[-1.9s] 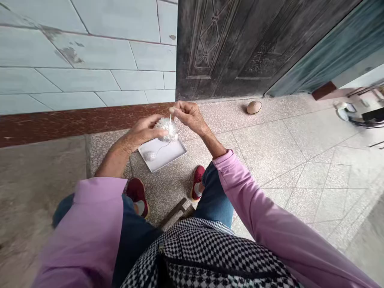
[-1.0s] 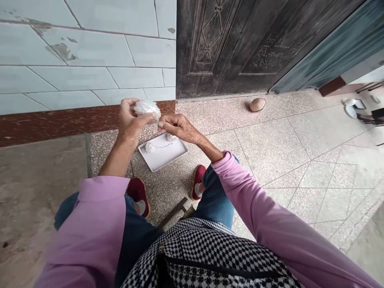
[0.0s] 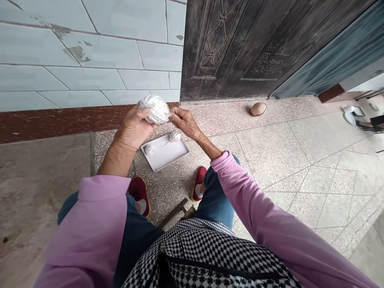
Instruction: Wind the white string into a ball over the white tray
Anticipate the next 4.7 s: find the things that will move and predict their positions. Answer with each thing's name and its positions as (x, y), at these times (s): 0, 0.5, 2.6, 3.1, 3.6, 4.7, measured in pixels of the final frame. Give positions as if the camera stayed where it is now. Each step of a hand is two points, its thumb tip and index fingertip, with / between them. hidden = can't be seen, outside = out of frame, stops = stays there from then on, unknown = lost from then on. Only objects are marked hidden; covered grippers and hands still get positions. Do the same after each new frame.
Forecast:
large white string ball: (155, 110) (157, 112) hidden hidden (139, 135) (149, 119)
left hand: (154, 110)/(152, 101) (168, 118)/(154, 106) unknown
right hand: (158, 109)/(170, 120) (152, 122)/(167, 130) (287, 85)/(284, 90) (215, 98)/(216, 105) unknown

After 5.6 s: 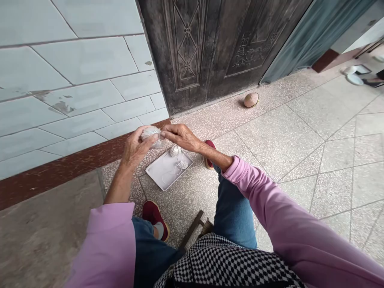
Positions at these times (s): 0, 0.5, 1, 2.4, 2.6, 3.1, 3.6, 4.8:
large white string ball: (151, 136) (147, 134) (147, 128) (153, 141) (155, 140) (138, 132) hidden hidden
left hand: (161, 134)/(154, 131) (137, 130)/(141, 124) (141, 127)/(136, 123) (156, 137)/(155, 136) (152, 135)/(155, 133) (144, 131)/(132, 124) unknown
right hand: (150, 135)/(165, 141) (146, 121)/(153, 125) (142, 142)/(145, 129) (145, 123)/(162, 133) (151, 123)/(164, 131) (149, 142)/(157, 149) (150, 131)/(172, 134) (151, 127)/(162, 138)

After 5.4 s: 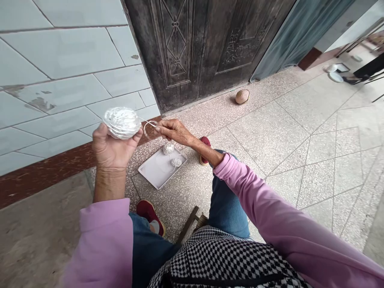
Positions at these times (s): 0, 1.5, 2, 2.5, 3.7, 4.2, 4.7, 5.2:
large white string ball: (122, 122) hidden hidden (64, 147) (144, 146) (125, 129) (140, 144) (147, 142)
right hand: (147, 127)/(158, 135) (188, 122)/(195, 123) (201, 106)/(208, 110) (187, 114)/(184, 112) (134, 127)/(156, 132) (140, 138)/(150, 144) (134, 129)/(152, 137) (136, 125)/(154, 131)

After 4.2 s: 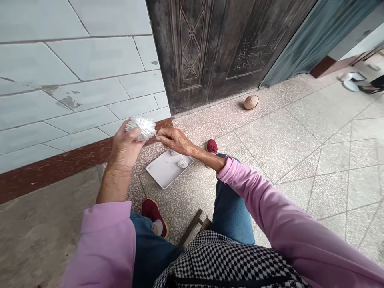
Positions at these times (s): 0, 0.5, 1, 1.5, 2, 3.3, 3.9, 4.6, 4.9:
large white string ball: (141, 128) (152, 143) (159, 142) (144, 132) hidden (156, 148) (133, 130) (160, 144) (164, 137)
left hand: (146, 129)/(137, 119) (156, 138)/(155, 138) (166, 142)/(162, 134) (143, 129)/(139, 127) unknown
right hand: (152, 138)/(162, 144) (148, 129)/(164, 137) (151, 125)/(166, 131) (156, 133)/(160, 139) (149, 128)/(163, 136) (150, 133)/(163, 140) (152, 150)/(158, 156) (161, 128)/(171, 136) (165, 124)/(173, 133)

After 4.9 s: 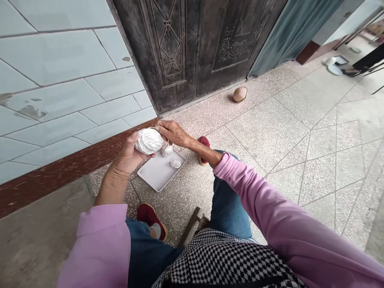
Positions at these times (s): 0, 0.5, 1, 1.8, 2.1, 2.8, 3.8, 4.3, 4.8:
large white string ball: (149, 141) (141, 141) (145, 143) (152, 146) (150, 153) (153, 149) (154, 148) (121, 137) hidden
left hand: (140, 130)/(152, 132) (139, 139)/(141, 133) unknown
right hand: (149, 127)/(159, 135) (147, 136)/(150, 143) (139, 132)/(151, 141) (142, 126)/(160, 134) (143, 116)/(155, 125) (156, 134)/(160, 139) (133, 129)/(155, 132) (138, 139)/(147, 145) (136, 125)/(152, 136)

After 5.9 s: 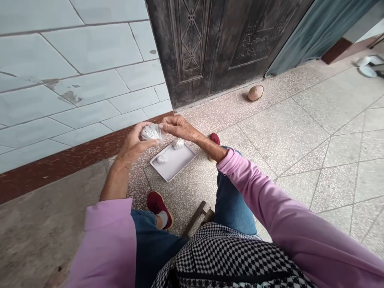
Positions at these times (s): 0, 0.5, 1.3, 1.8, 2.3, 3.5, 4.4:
large white string ball: (152, 134) (173, 136) (140, 129) (167, 136) (158, 126) (157, 122) (157, 136)
left hand: (162, 142)/(154, 127) (174, 133)/(174, 124) (150, 128)/(129, 120) (167, 131)/(167, 129) (156, 125)/(155, 117) (154, 120)/(153, 115) (159, 140)/(156, 128)
right hand: (147, 125)/(164, 133) (158, 117)/(176, 122) (145, 142)/(154, 148) (157, 115)/(176, 124) (165, 119)/(165, 123) (162, 120)/(170, 127) (146, 118)/(161, 124)

